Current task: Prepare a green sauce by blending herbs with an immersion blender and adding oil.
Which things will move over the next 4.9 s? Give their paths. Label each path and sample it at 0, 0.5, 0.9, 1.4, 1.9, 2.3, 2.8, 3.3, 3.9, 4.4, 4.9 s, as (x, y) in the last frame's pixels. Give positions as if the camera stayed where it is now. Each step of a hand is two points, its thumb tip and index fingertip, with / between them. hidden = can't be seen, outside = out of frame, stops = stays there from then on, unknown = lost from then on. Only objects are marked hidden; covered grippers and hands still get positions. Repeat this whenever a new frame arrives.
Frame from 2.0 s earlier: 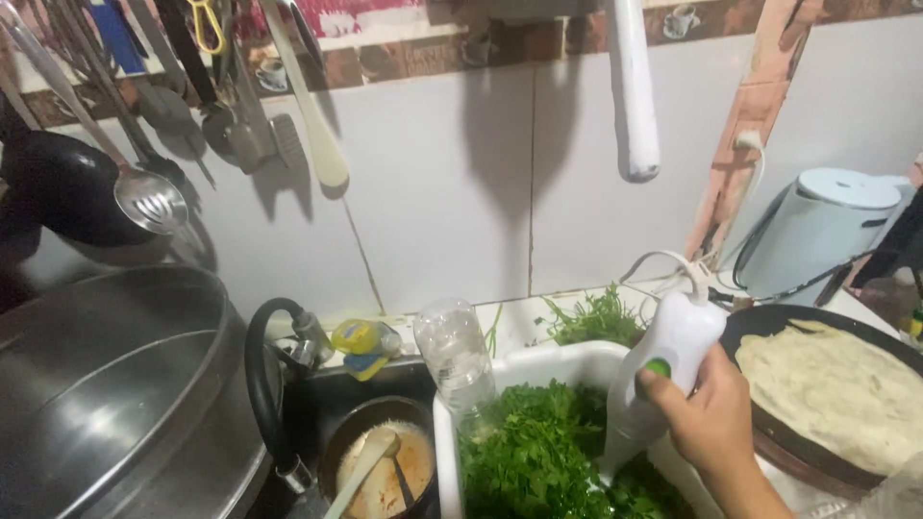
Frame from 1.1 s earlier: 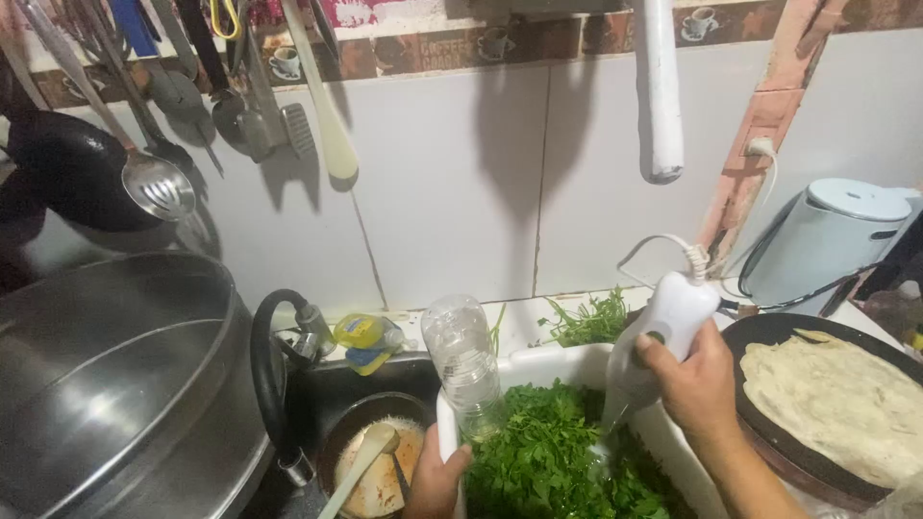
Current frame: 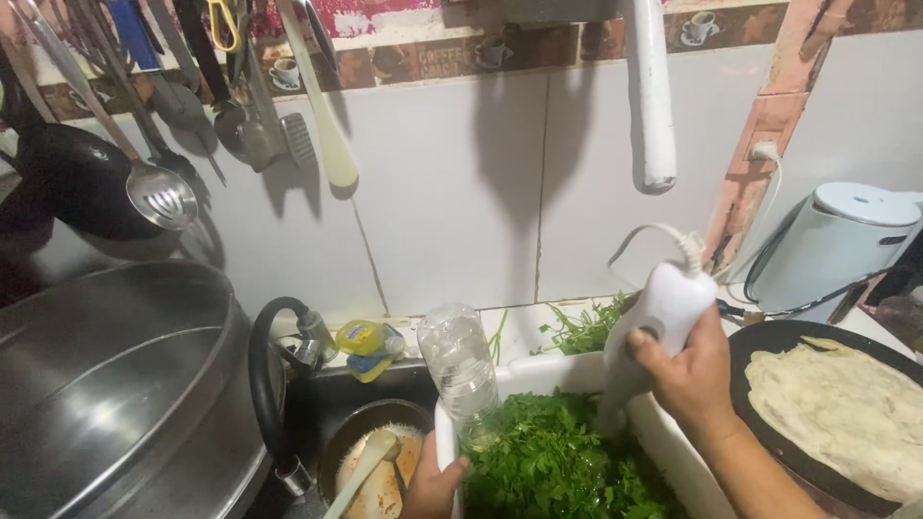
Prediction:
white immersion blender: (649, 340) (639, 338) (627, 366) (636, 331) (632, 346) (644, 354) (644, 334) (626, 338) (636, 355) (646, 360) (647, 352)
clear plastic oil bottle: (460, 371) (460, 371) (460, 371) (460, 371) (460, 371) (460, 371) (460, 371) (460, 371) (460, 361) (458, 336) (453, 359)
left hand: (459, 465)/(451, 428) (458, 466)/(448, 430) (458, 464)/(451, 428) (457, 463)/(449, 429) (456, 463)/(448, 431) (456, 463)/(447, 430) (456, 466)/(448, 433) (457, 466)/(450, 432) (498, 406)/(428, 346) (486, 376)/(443, 335) (499, 410)/(452, 374)
right hand: (631, 334)/(663, 283) (626, 331)/(653, 282) (609, 357)/(634, 303) (619, 326)/(645, 279) (614, 341)/(640, 288) (616, 351)/(640, 299) (621, 330)/(645, 285) (613, 325)/(636, 285) (625, 357)/(649, 297) (633, 356)/(658, 304) (630, 343)/(657, 299)

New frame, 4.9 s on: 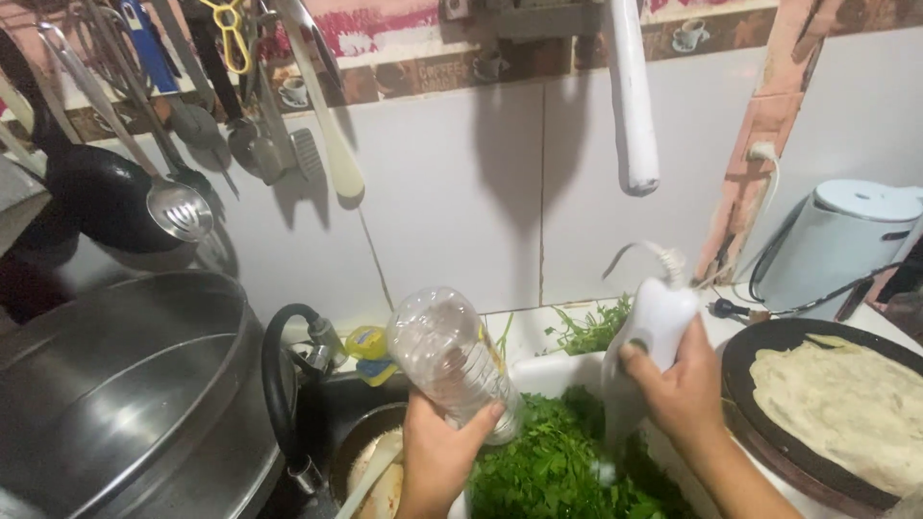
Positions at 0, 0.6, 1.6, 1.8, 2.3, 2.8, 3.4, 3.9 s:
white immersion blender: (642, 358) (651, 363) (643, 348) (633, 364) (628, 374) (645, 337) (626, 350) (613, 347)
clear plastic oil bottle: (454, 365) (436, 418) (441, 408) (441, 408) (454, 407) stops
left hand: (498, 413)/(454, 379) (483, 456)/(444, 418) (484, 448)/(446, 415) (485, 447)/(448, 409) (495, 447)/(461, 410) (489, 446)/(457, 415) (488, 447)/(454, 419) (489, 443)/(457, 411)
right hand: (625, 349)/(651, 306) (642, 348)/(661, 301) (644, 324)/(660, 292) (627, 349)/(641, 310) (603, 363)/(632, 314) (630, 335)/(655, 284) (610, 336)/(631, 294) (602, 339)/(621, 296)

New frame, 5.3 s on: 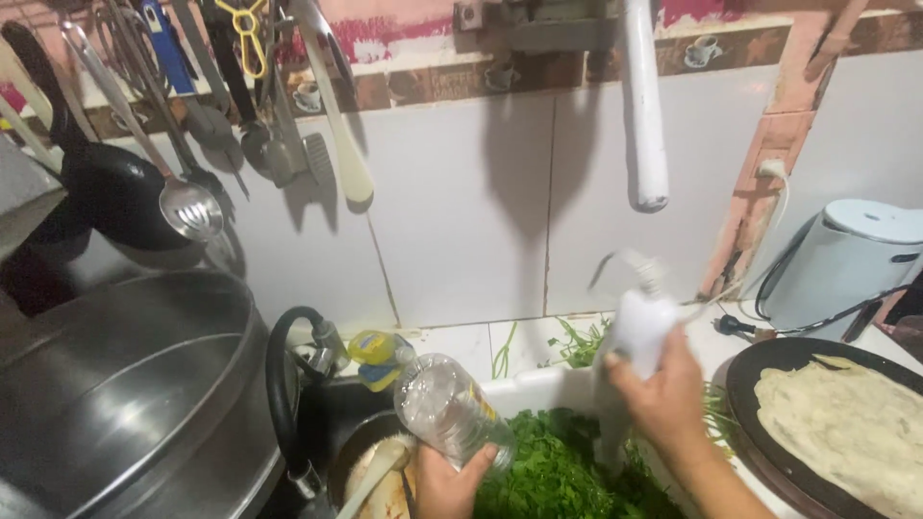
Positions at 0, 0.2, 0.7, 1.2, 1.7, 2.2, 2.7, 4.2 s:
white immersion blender: (630, 368) (643, 343) (634, 355) (634, 363) (632, 393) (621, 351) (628, 357) (645, 360)
clear plastic oil bottle: (451, 411) (451, 412) (449, 417) (447, 418) (451, 421) (450, 413) (449, 416) (526, 388)
left hand: (490, 455)/(456, 419) (488, 456)/(455, 425) (490, 457)/(453, 423) (489, 456)/(459, 419) (491, 460)/(462, 427) (490, 459)/(462, 423) (492, 459)/(458, 428) (555, 434)/(535, 387)
right hand: (613, 349)/(640, 311) (625, 338)/(654, 298) (622, 343)/(642, 306) (620, 347)/(643, 304) (613, 379)/(639, 328) (607, 338)/(632, 304) (617, 333)/(645, 293) (633, 355)/(659, 308)

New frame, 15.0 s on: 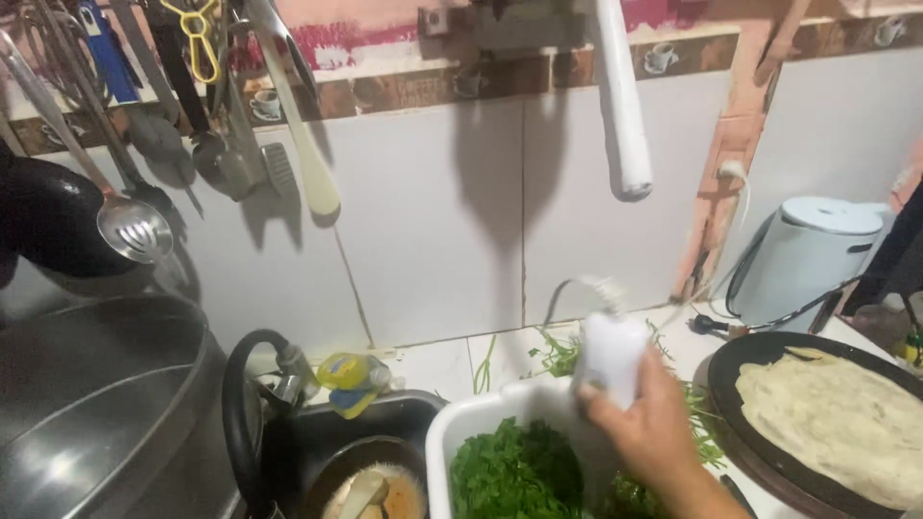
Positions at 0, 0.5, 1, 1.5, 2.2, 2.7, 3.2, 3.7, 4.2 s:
white immersion blender: (606, 386) (620, 368) (611, 379) (624, 361) (621, 359) (627, 389) (624, 382) (652, 350) (615, 378)
right hand: (596, 387)/(614, 333) (610, 361)/(633, 302) (600, 380)/(612, 330) (614, 365)/(628, 314) (612, 361)/(629, 315) (622, 399)/(637, 342) (611, 382)/(623, 333) (632, 353)/(662, 307) (600, 375)/(616, 334)

